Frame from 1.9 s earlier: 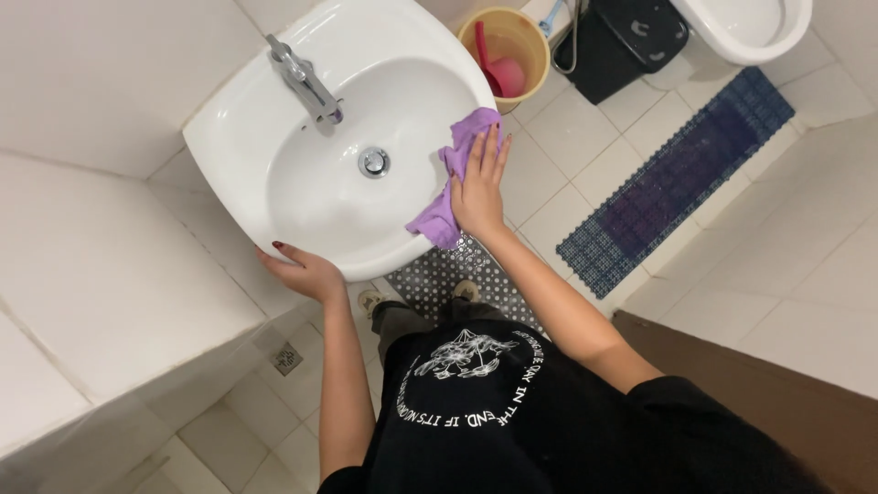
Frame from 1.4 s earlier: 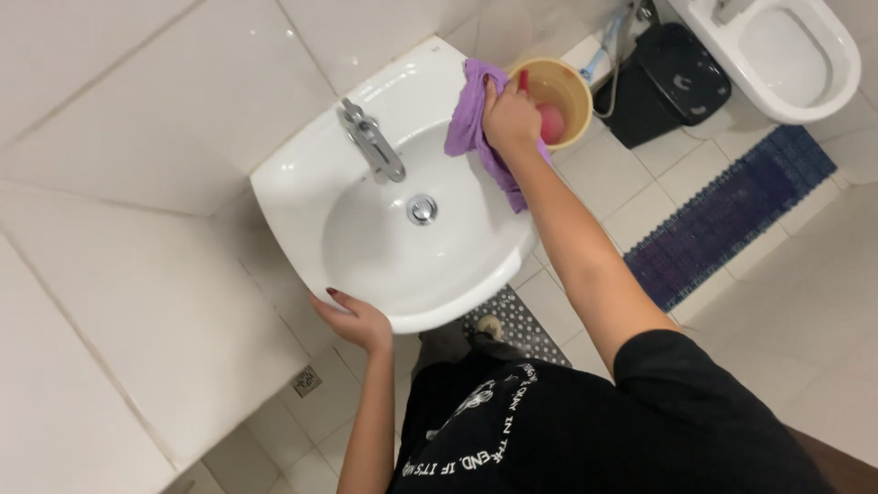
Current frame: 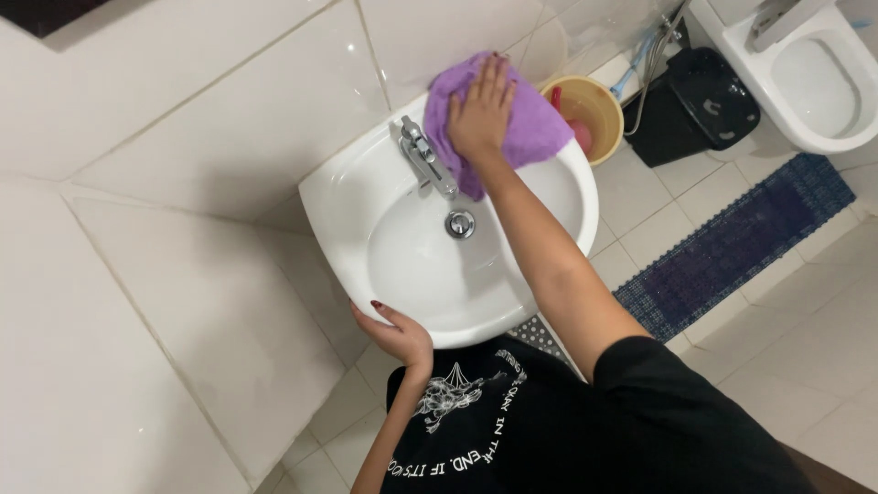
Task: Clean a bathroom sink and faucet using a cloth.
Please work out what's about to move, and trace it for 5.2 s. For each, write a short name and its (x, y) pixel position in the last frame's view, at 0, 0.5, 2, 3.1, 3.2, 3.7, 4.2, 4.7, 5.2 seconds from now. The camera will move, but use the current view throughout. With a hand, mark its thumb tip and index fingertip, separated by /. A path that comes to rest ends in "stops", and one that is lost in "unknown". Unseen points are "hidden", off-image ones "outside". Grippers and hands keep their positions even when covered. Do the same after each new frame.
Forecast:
purple cleaning cloth: (499, 121) (484, 142) (505, 244) (499, 234) (495, 234) (501, 226) (504, 219) (499, 227) (520, 233)
left hand: (378, 303)/(352, 298) (374, 314)/(347, 307) (460, 169)/(444, 146) (443, 236)/(441, 225) (448, 235)/(448, 234) (460, 212)/(489, 203) (474, 204)/(480, 202) (454, 225)/(477, 229) (497, 204)/(503, 205)
right hand: (455, 91)/(486, 56) (455, 150)/(473, 94) (504, 242)/(499, 233) (504, 222)/(487, 211) (507, 216)/(494, 213) (503, 200)/(514, 197) (529, 184)/(549, 178) (499, 214)/(507, 192) (523, 196)/(515, 205)

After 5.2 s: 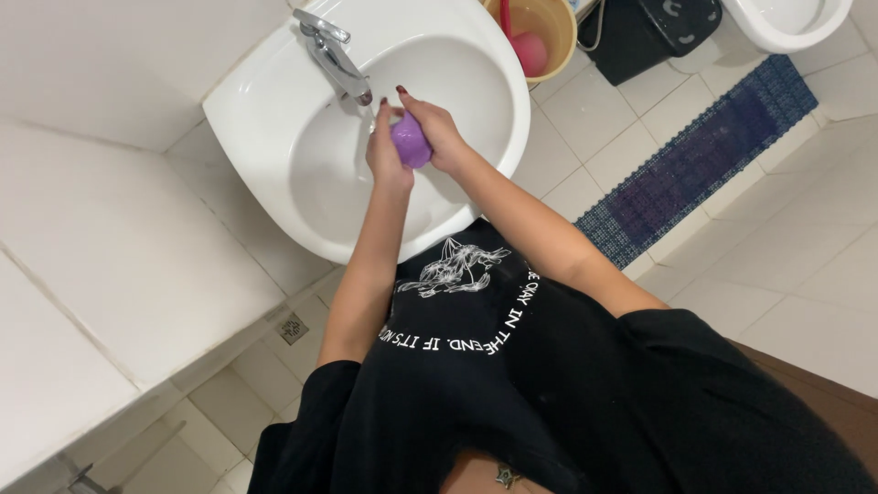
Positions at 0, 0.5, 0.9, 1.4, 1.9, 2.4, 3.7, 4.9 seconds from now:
purple cleaning cloth: (410, 140) (419, 126) (413, 130) (407, 134) (393, 130) (385, 139) (379, 157) (395, 138)
left hand: (383, 108)/(394, 111) (475, 153)/(460, 144) (470, 155)/(462, 153) (446, 190)/(435, 176) (379, 150)/(384, 131) (381, 160)/(364, 154) (297, 117)/(330, 149) (339, 140)/(334, 129)
right hand: (406, 96)/(401, 108) (395, 91)/(409, 118) (393, 139)/(404, 144) (389, 110)/(396, 136) (398, 114)/(377, 92) (401, 89)/(386, 75) (390, 178)/(388, 147) (424, 88)/(422, 86)

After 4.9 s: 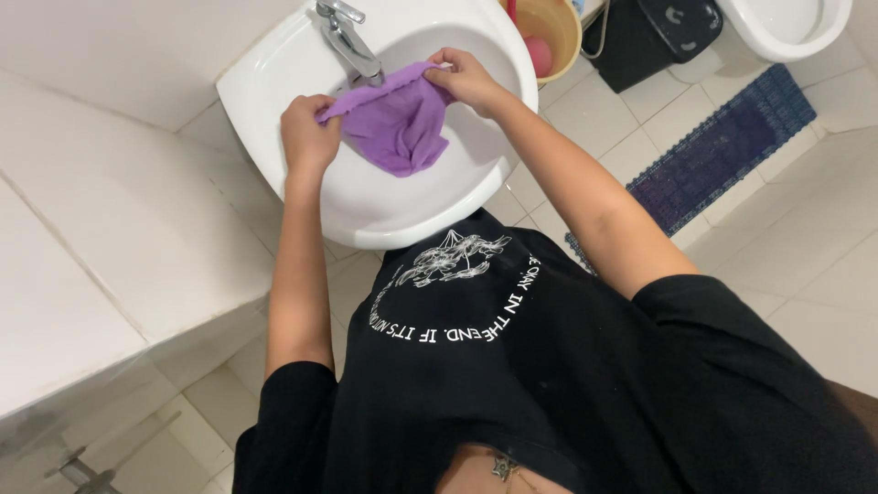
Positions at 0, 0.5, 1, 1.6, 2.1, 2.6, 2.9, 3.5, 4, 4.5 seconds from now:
purple cleaning cloth: (395, 121) (401, 114) (401, 123) (409, 142) (398, 140) (401, 133) (399, 135) (384, 129) (394, 146) (383, 133)
left hand: (340, 120)/(335, 108) (331, 89)/(339, 112) (344, 108)/(340, 116) (373, 114)/(373, 113) (361, 109)/(386, 110) (383, 131)/(390, 132) (372, 113)/(381, 106) (361, 112)/(382, 111) (366, 119)/(382, 117) (351, 112)/(385, 105)
right hand: (425, 71)/(424, 69) (426, 66)/(429, 61) (426, 90)/(426, 62) (395, 111)/(395, 123) (394, 103)/(405, 119) (397, 87)/(401, 79) (409, 101)/(403, 98) (368, 142)/(385, 138) (396, 99)/(399, 122) (387, 92)/(375, 92)

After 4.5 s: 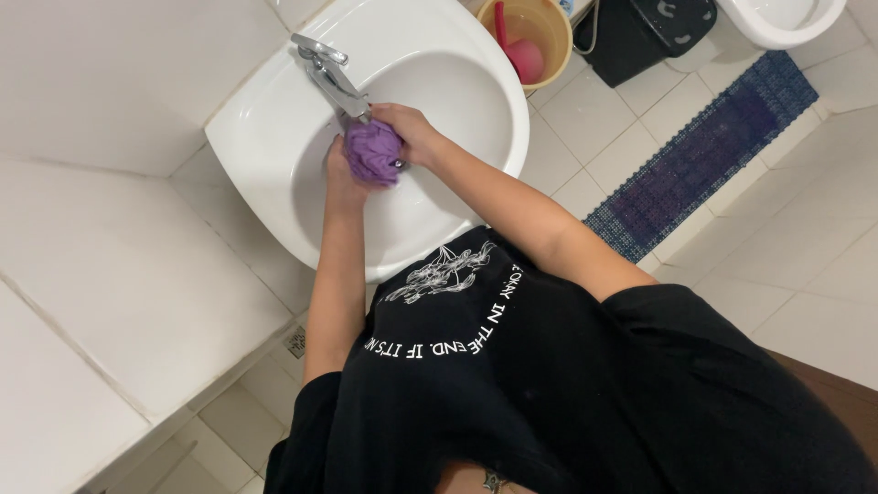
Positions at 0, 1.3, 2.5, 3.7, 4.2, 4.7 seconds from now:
purple cleaning cloth: (372, 151) (389, 131) (385, 126) (392, 132) (386, 137) (372, 150)
left hand: (339, 133)/(372, 123) (353, 114)/(347, 107) (339, 116)/(348, 133) (351, 154)/(343, 142) (356, 166)/(343, 149) (337, 169)/(327, 156)
right hand: (373, 111)/(361, 112) (386, 100)/(381, 102) (390, 81)/(413, 84) (399, 99)/(387, 82) (395, 108)/(380, 91) (373, 128)/(367, 108)

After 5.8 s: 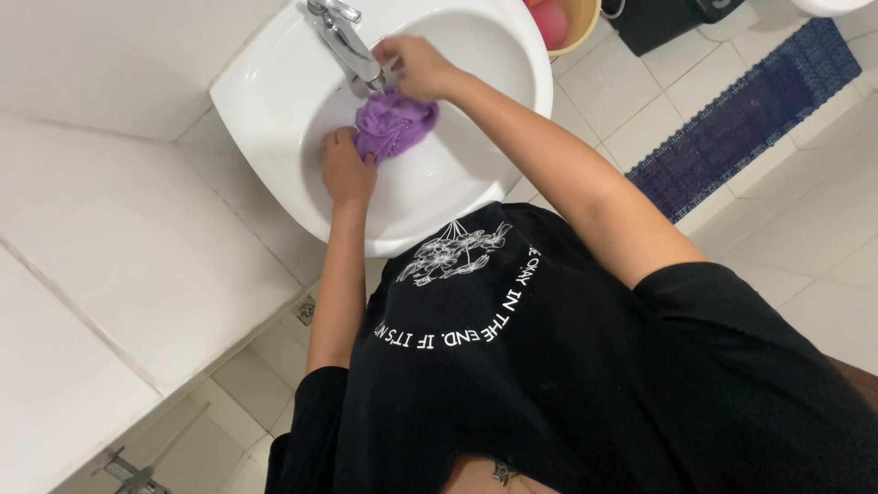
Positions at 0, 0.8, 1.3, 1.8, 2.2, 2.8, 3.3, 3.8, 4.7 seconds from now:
purple cleaning cloth: (394, 123) (395, 127) (407, 131) (407, 128) (399, 113) (425, 102) (429, 101) (408, 125) hidden
chrome faucet lever: (336, 8) (332, 20) (331, 28) stops
left hand: (369, 157)/(354, 136) (382, 150)/(353, 114) (386, 139)/(378, 120) (413, 124)/(393, 94) (438, 131)/(383, 96) (420, 124)/(403, 81) (397, 145)/(415, 124) (373, 95)/(397, 104) (485, 176)/(461, 165)
right hand: (401, 83)/(374, 60) (365, 50)/(342, 18) (415, 89)/(395, 46) (424, 114)/(411, 95) (368, 115)/(380, 94) (453, 76)/(417, 88) (412, 77)/(422, 57) (436, 64)/(426, 97) (366, 168)/(408, 168)

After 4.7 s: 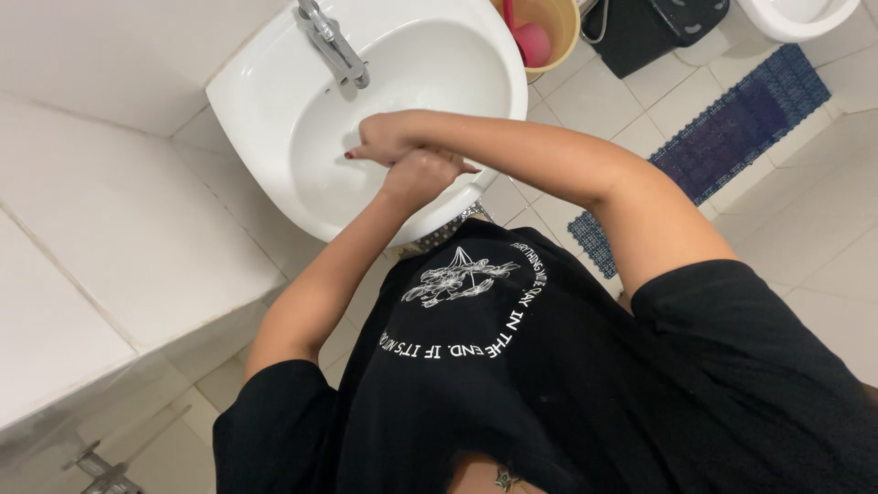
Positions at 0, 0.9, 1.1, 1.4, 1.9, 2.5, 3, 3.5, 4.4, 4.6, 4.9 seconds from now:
purple cleaning cloth: hidden (392, 133) (408, 118) (472, 95) (473, 101) (502, 121) (519, 132) (504, 161) (336, 198) (321, 202) (360, 226)
left hand: (467, 172)/(444, 161) (456, 190)/(439, 176) (397, 121)/(392, 121) (435, 143)/(414, 107) (453, 133)/(437, 115) (442, 147)/(445, 138) (476, 180)/(466, 156) (453, 202)/(458, 185) (293, 236)/(283, 225) (283, 239)/(271, 227) (273, 235)/(260, 224)
right hand: (349, 161)/(391, 163) (361, 114)/(384, 132) (416, 93)/(417, 91) (460, 78)/(464, 52) (492, 78)/(517, 46) (525, 91)/(535, 63) (533, 82)/(548, 53) (537, 113)/(546, 94) (325, 243)/(321, 194) (322, 244)/(311, 191) (383, 247)/(348, 228)

